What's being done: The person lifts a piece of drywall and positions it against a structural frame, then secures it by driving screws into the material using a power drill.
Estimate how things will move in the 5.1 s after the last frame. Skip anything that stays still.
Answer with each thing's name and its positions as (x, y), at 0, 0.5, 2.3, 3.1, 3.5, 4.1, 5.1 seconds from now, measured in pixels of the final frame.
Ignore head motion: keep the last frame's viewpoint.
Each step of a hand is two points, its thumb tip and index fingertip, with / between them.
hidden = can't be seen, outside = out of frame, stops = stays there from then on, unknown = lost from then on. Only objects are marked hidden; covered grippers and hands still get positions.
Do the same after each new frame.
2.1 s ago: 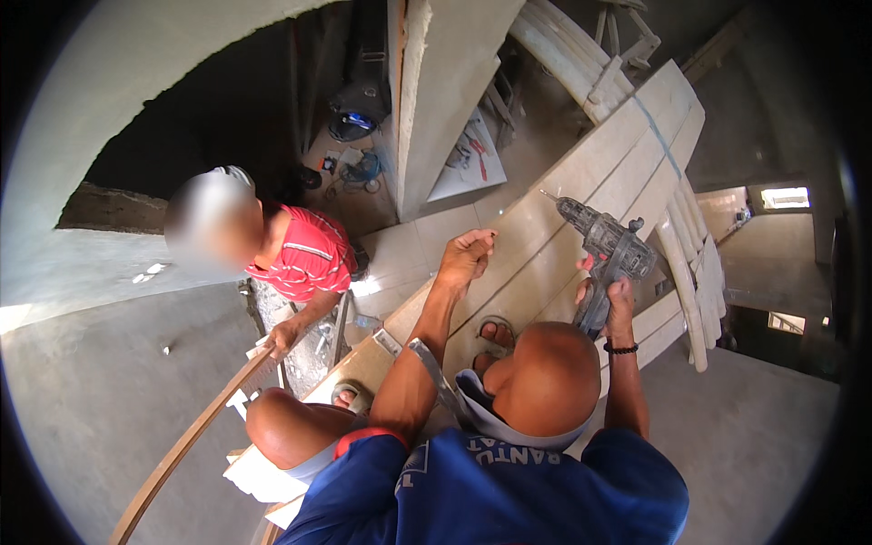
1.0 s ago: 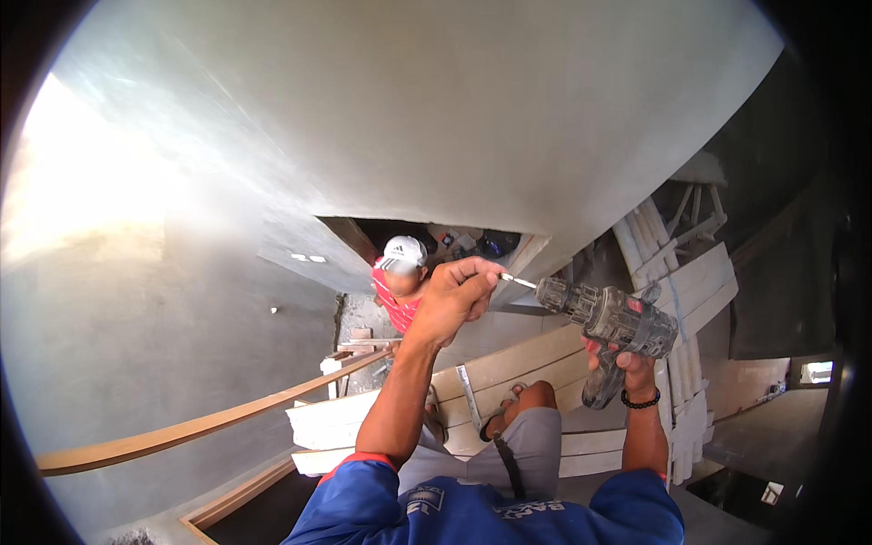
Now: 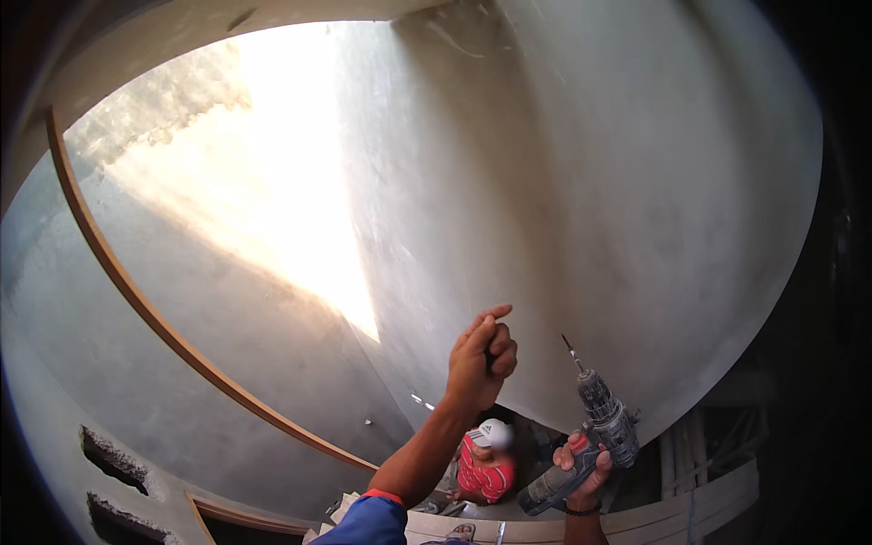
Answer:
dusty gray cordless drill: (601, 429) (591, 431) (573, 413) (610, 429) (659, 488) (651, 488) (642, 474)
black drywall screw: (565, 341) (564, 331) (557, 309) (599, 323) (675, 397) (645, 403) (629, 399)
left hand: (489, 317)/(506, 308) (392, 108)/(409, 113) (430, 15)/outside (369, 135)/(353, 121) (290, 94)/(290, 113) (363, 132)/(367, 132) (425, 83)/(486, 50)
right hand: (611, 452)/(572, 438) (607, 444)/(573, 433) (580, 421)/(559, 412) (612, 443)/(587, 431) (662, 500)/(642, 486) (656, 503)/(631, 488) (646, 490)/(621, 480)

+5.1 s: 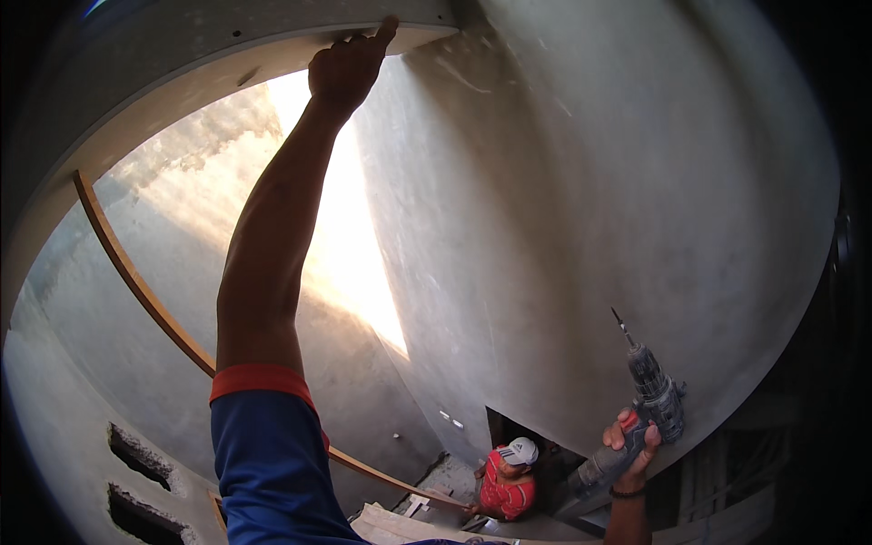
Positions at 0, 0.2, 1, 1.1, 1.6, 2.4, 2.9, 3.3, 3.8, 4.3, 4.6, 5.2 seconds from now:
dusty gray cordless drill: (649, 407) (643, 399) (549, 257) (540, 239) (535, 233) (524, 221) (521, 213) (514, 204) (515, 191) (570, 330) (575, 403) (552, 429)
black drywall screw: (616, 315) (617, 291) (544, 161) (533, 141) (542, 136) (522, 121) (519, 115) (513, 113) hidden hidden hidden hidden
left hand: (364, 45)/(398, 14) (382, 50)/(406, 25) (481, 115)/(495, 92) (475, 109)/(488, 86) (465, 118)/(486, 95) (453, 107)/(470, 87) (440, 103)/(461, 78) (436, 102)/(459, 78) (424, 90)/(440, 70) (447, 299)/(464, 296) (458, 410)/(466, 400) (451, 417)/(467, 410)
right hand: (657, 427)/(624, 417) (648, 418)/(620, 403) (553, 253)/(537, 240) (544, 240)/(529, 227) (542, 225)/(527, 213) (531, 211)/(517, 202) (523, 207)/(514, 200) (515, 195)/(506, 191) (512, 182)/(499, 173) (569, 334)/(556, 316) (573, 413)/(557, 397) (550, 455)/(526, 432)

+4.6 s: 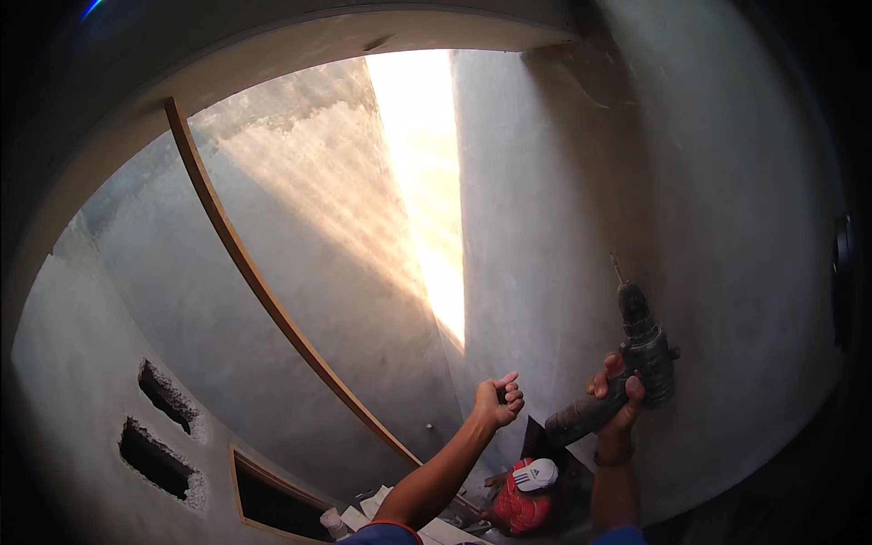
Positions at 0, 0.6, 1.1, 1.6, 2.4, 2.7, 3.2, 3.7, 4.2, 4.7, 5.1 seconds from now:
dusty gray cordless drill: (638, 367) (613, 386) (609, 389) (612, 391) (608, 392) (607, 394) (607, 395) (604, 398) (609, 383) (580, 293) (507, 151)
handful of black screws: (501, 395) (506, 400) (511, 385) (513, 389) (507, 361) (510, 351) (500, 354) (489, 356) (477, 359) hidden hidden
black drywall screw: hidden hidden hidden (521, 370) (512, 341) (511, 340) (513, 335) (518, 327) (535, 287) (510, 144) (433, 19)
left hand: (505, 379)/(515, 371) (498, 373)/(518, 368) (507, 362)/(523, 350) (514, 374)/(516, 370) (502, 349)/(502, 339) (495, 338)/(499, 329) (499, 330)/(503, 321) (506, 323)/(509, 311) (464, 321)/(478, 309) (303, 84)/(323, 48) (315, 4)/outside
right hand: (635, 377)/(619, 358) (607, 416)/(582, 391) (605, 420)/(581, 397) (607, 420)/(587, 395) (604, 420)/(580, 399) (602, 423)/(589, 381) (597, 423)/(599, 368) (589, 424)/(594, 376) (622, 404)/(574, 391) (572, 322)/(556, 290) (499, 164)/(479, 144)

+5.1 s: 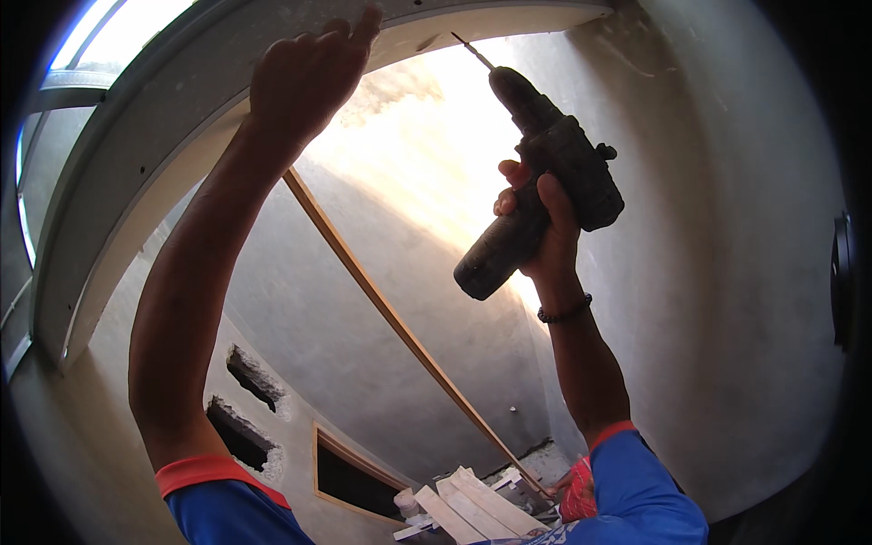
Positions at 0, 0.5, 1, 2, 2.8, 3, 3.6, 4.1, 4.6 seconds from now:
dusty gray cordless drill: (553, 163) (551, 159) (548, 156) (541, 150) (533, 139) (529, 143) (567, 213) (575, 368) (573, 380)
handful of black screws: hidden hidden hidden hidden hidden hidden hidden (455, 453) (477, 454)
black drywall screw: (458, 38) (457, 32) (453, 32) (445, 32) (442, 31) (443, 34) hidden hidden hidden
left hand: (340, 42)/(352, 19) (359, 43)/(387, 12) (357, 43)/(395, 10) (343, 42)/(383, 14) (364, 43)/(365, 20) (366, 49)/(368, 25) (372, 193)/(374, 156) (453, 441)/(459, 423) (455, 435)/(468, 427)

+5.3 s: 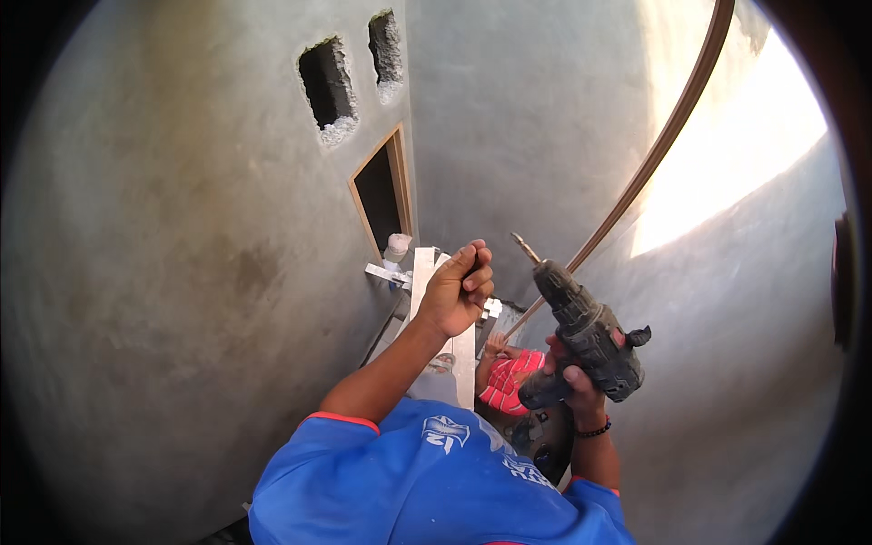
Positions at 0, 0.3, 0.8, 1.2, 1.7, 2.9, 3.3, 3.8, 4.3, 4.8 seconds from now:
dusty gray cordless drill: (585, 342) (585, 345) (579, 344) (569, 327) (585, 302) (558, 225) (532, 184) (473, 55) outside hidden
handful of black screws: (471, 271) (499, 269) (499, 281) (457, 274) hidden hidden hidden hidden hidden hidden
black drywall screw: (476, 248) (506, 246) (503, 257) (484, 233) (506, 198) (493, 141) (458, 103) outside hidden hidden
left hand: (472, 250)/(482, 244) (489, 236)/(503, 245) (490, 247)/(501, 256) (439, 230)/(457, 218) outside unknown
right hand: (566, 374)/(558, 337) (561, 373)/(575, 343) (560, 369)/(573, 338) (558, 363)/(543, 330) (576, 330)/(559, 300) (556, 250)/(527, 237) (541, 204)/(503, 193) (468, 64)/(444, 60) outside unknown

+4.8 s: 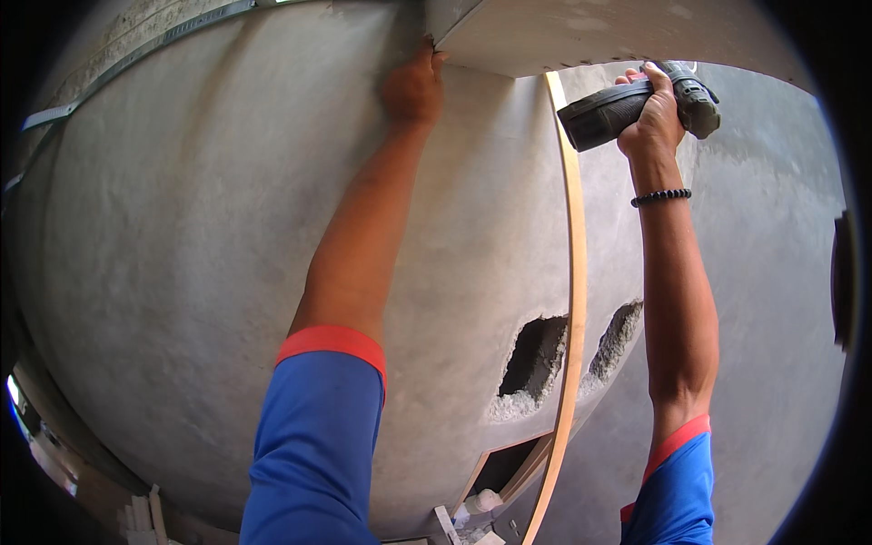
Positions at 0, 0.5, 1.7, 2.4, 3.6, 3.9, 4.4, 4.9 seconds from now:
dusty gray cordless drill: (662, 98) (669, 106) (665, 267) (647, 252) (613, 228) (608, 219) (597, 210) (604, 207)
black drywall screw: hidden hidden (583, 62) (578, 57) (563, 64) (562, 65) (552, 66) (547, 60)
left hand: (442, 58)/(428, 44) (442, 59)/(428, 43) (505, 32)/(489, 24) (541, 48)/(527, 33) (539, 60)/(527, 46) (538, 60)/(527, 52) (536, 67)/(525, 59) (532, 63)/(519, 55)
right hand: (647, 67)/(646, 72) (661, 74)/(651, 78) (693, 250)/(654, 232) (674, 227)/(641, 204) (630, 208)/(608, 195) (625, 201)/(606, 192) (615, 188)/(593, 178) (614, 191)/(587, 172)

